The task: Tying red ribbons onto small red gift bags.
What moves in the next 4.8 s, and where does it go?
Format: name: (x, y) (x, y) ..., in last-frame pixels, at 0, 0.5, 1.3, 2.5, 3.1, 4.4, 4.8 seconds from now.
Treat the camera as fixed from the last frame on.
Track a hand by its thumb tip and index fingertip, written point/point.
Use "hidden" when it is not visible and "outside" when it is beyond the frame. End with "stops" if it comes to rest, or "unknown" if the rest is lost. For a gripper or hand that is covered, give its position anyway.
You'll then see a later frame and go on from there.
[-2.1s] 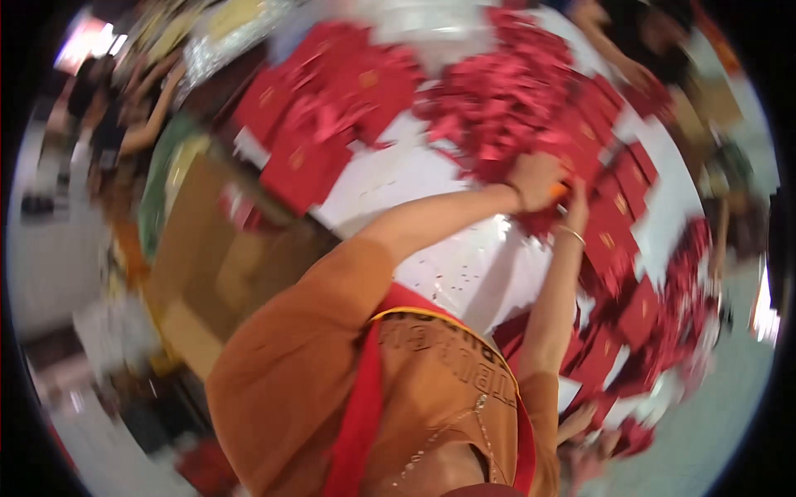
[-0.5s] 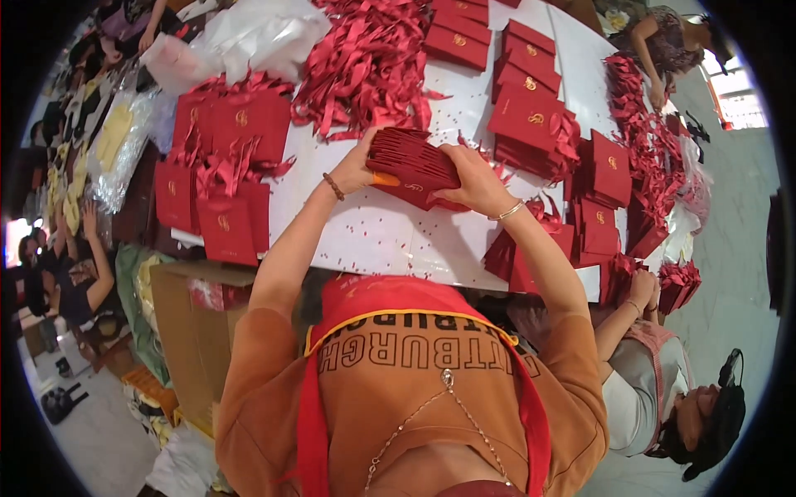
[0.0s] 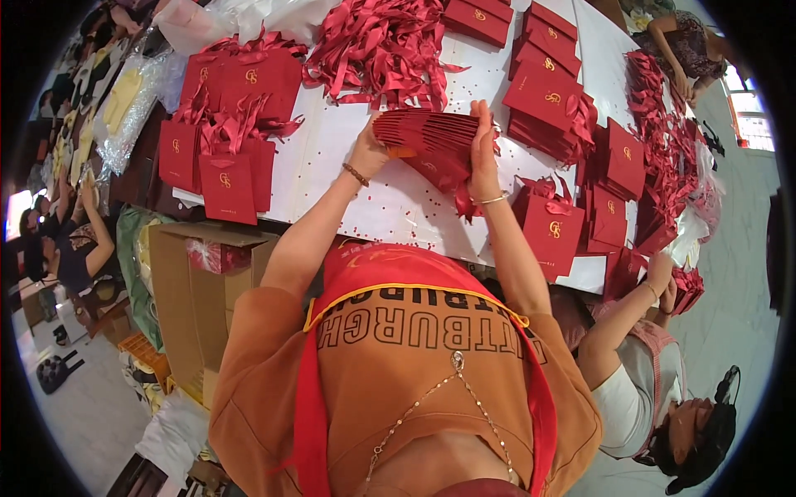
stack of red gift bags with ribbons: (429, 147) (426, 144) (442, 152) (398, 204) (344, 195) (331, 167) (328, 164)
left hand: (412, 155)/(400, 116) (411, 164)/(401, 120) (422, 149)/(425, 128) (386, 205)/(376, 172) (330, 197)/(332, 171) (244, 200)/(240, 188) (229, 198)/(219, 195)
right hand: (497, 128)/(487, 103) (438, 168)/(473, 113) (444, 152)/(469, 116) (412, 149)/(403, 146) (352, 122)/(346, 127) (345, 136)/(357, 144) (346, 135)/(358, 146)

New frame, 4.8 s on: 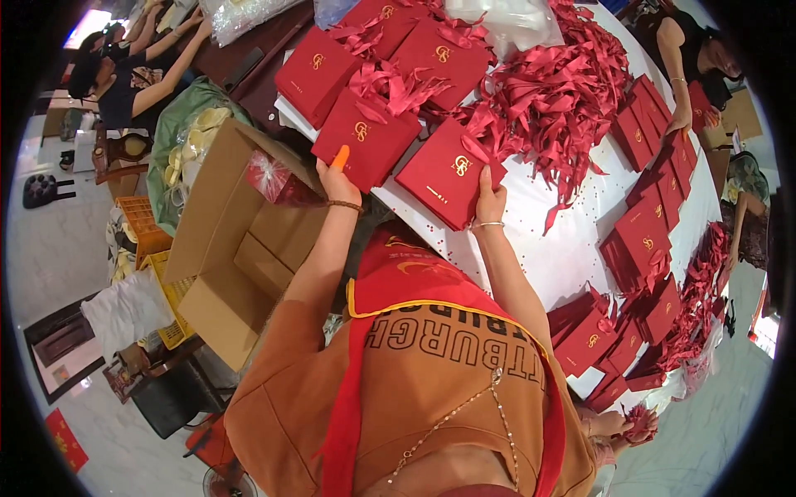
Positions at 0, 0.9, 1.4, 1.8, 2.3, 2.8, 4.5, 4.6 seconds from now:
stack of red gift bags with ribbons: (363, 139) (364, 132) (363, 128) (363, 132) (369, 121) (349, 123) (360, 128) (360, 128)
stack of red gift bags with ribbons: (639, 246) (639, 246) (639, 246) (639, 246) (639, 246) (639, 246) (602, 238) (601, 238)
left hand: (343, 146)/(331, 135) (354, 138)/(338, 132) (358, 128)/(337, 125) (360, 136)/(336, 130) (354, 125)/(337, 116) (328, 111)/(309, 113) (578, 240)/(596, 212) (578, 241)/(596, 212)
right hand: (487, 165)/(485, 177) (378, 136)/(402, 104) (370, 144)/(415, 112) (375, 165)/(414, 112) (392, 109)/(415, 103) (599, 178)/(597, 172) (627, 271)/(661, 245) (619, 276)/(653, 245)

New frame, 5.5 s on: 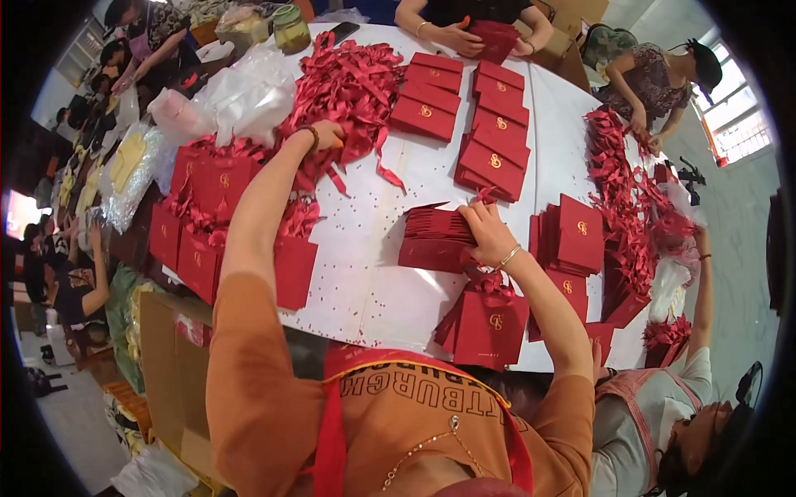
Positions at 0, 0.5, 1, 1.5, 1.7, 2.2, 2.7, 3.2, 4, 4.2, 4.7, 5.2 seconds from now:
stack of red gift bags with ribbons: (438, 239) (414, 230) (421, 233) (410, 219) (405, 222) (402, 221) (408, 228) (398, 235) (402, 231) (404, 231) stops
pile of red ribbons: (345, 97) (339, 122) stops
left hand: (340, 144)/(345, 134) (394, 230)/(421, 184) (395, 231)/(412, 198) (390, 233)/(395, 200) (386, 233)/(395, 212) (388, 258)/(393, 248) (394, 244)/(398, 229) (380, 246)/(380, 229) (386, 225)/(387, 207) (386, 225)/(396, 185) (391, 236)/(403, 196) (394, 227)/(401, 190)
right hand: (471, 244)/(459, 209) (434, 236)/(425, 197) (410, 257)/(440, 196) (417, 240)/(436, 198) (418, 236)/(434, 193) (425, 216)/(440, 191) (422, 220)/(436, 194) (420, 227)/(433, 196) (419, 233)/(430, 199) (412, 256)/(431, 197) (411, 244)/(427, 207) (411, 249)/(443, 213)

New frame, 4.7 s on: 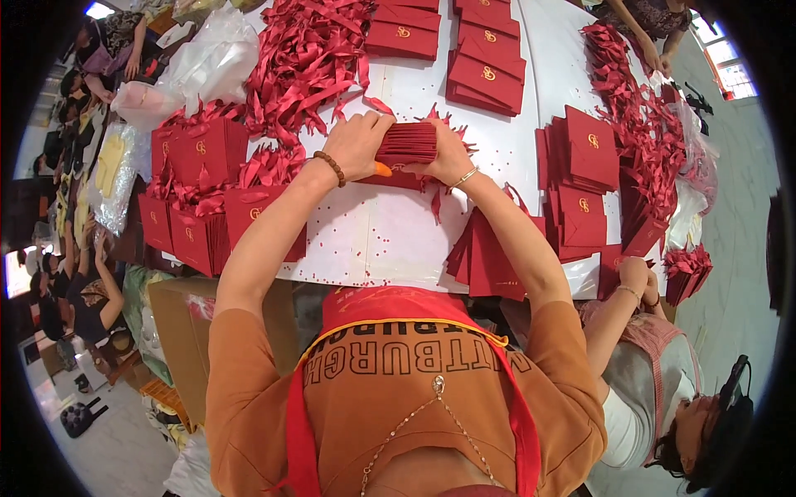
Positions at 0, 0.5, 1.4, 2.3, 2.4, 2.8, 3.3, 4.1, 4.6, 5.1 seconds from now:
stack of red gift bags with ribbons: (403, 152) (397, 152) (372, 246) (372, 193) (374, 189) (381, 179) (361, 236) (421, 245) (436, 237) (374, 192)
stack of red gift bags with ribbons: (489, 257) (489, 257) (489, 257) (489, 257) (489, 257) (489, 257) (489, 257) (507, 249) (519, 230) (520, 232)
left hand: (383, 167)/(389, 122) (385, 157)/(385, 116) (364, 235)/(369, 217) (373, 206)/(363, 172) (369, 206)/(362, 176) (367, 189)/(365, 160) (350, 234)/(354, 210) (413, 239)/(419, 224) (424, 231)/(427, 213) (359, 194)/(362, 167)
right hand: (406, 173)/(418, 130) (406, 178)/(436, 135) (413, 236)/(404, 232) (376, 151)/(381, 142) (362, 165)/(368, 142) (365, 159)/(373, 136) (424, 179)/(438, 158) (511, 248)/(533, 235) (527, 230)/(548, 215) (534, 235)/(549, 224)

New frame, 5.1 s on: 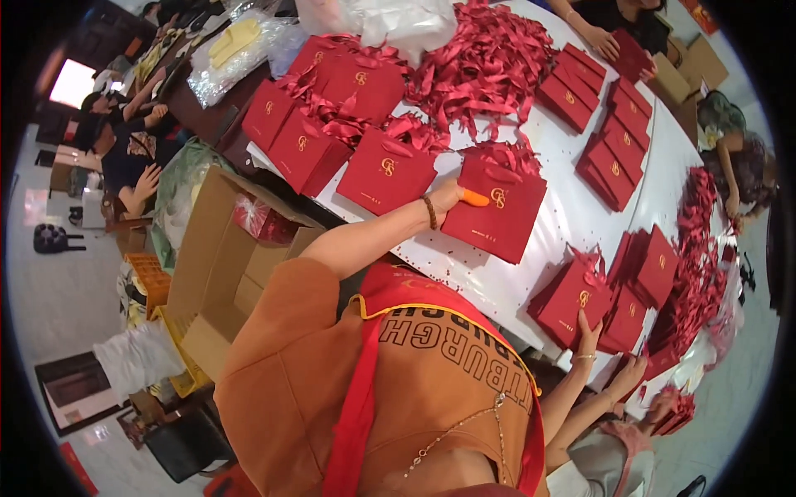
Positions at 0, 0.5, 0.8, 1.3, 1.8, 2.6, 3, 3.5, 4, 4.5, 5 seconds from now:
stack of red gift bags with ribbons: (495, 207) (497, 201) (501, 212) (474, 254) (500, 192) (546, 220) (528, 211) (512, 202) (492, 147) (476, 156) (476, 148)
pile of red ribbons: (480, 67) (480, 67) (480, 67) (480, 67) (480, 67) (491, 53) (488, 47) (481, 53) (483, 62) stops
left hand: (485, 202)/(495, 182) (487, 196)/(494, 181) (495, 206)/(503, 196) (468, 244)/(482, 230) (492, 185)/(499, 183) (483, 102)/(493, 95) (480, 78)/(479, 71) (466, 135)/(471, 131) (495, 121)/(488, 118) (484, 131)/(461, 133) (407, 16)/(395, 13)
right hand: (584, 312)/(595, 310) (595, 318)/(598, 320) (590, 312)/(593, 302) (510, 251)/(516, 234) (516, 182)/(520, 176) (558, 237)/(564, 227) (543, 227)/(551, 217) (531, 216)/(545, 205) (506, 153)/(523, 147) (489, 159)/(517, 150) (499, 151)/(527, 149)

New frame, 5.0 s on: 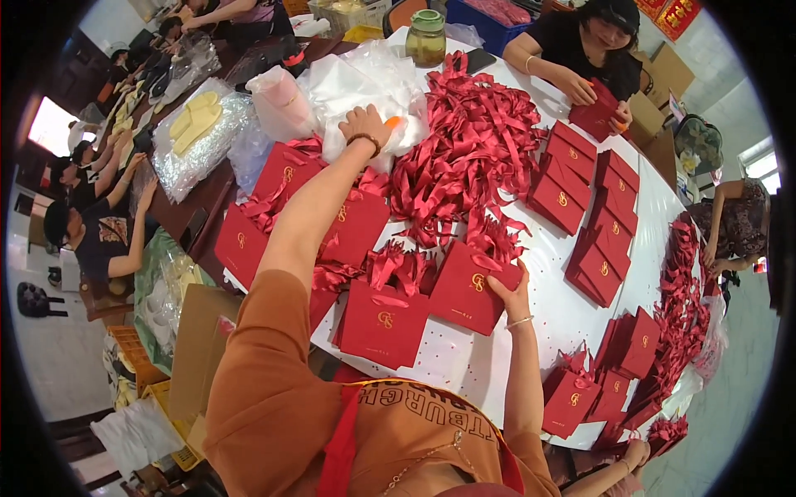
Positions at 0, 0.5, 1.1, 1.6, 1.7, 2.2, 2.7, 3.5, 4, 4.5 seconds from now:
clear plastic bag: (369, 97) (380, 101) (381, 89) (414, 43) (453, 30) (609, 118) (657, 286) (698, 335) (679, 333) (661, 369)
left hand: (391, 111)/(377, 107) (378, 117)/(371, 115) (338, 44)/(337, 45) (390, 130)/(413, 112) (391, 134)/(413, 120) (406, 112)/(433, 105) (687, 245)/(689, 232) (700, 293)/(697, 284) (675, 305)/(693, 272) (629, 371)/(655, 335)
right hand: (495, 279)/(519, 263) (504, 167)/(508, 158) (437, 95)/(440, 99) outside outside (709, 134)/(702, 137) (705, 301)/(711, 273) (750, 319)/(749, 302) (719, 304)/(755, 295) (649, 358)/(630, 343)

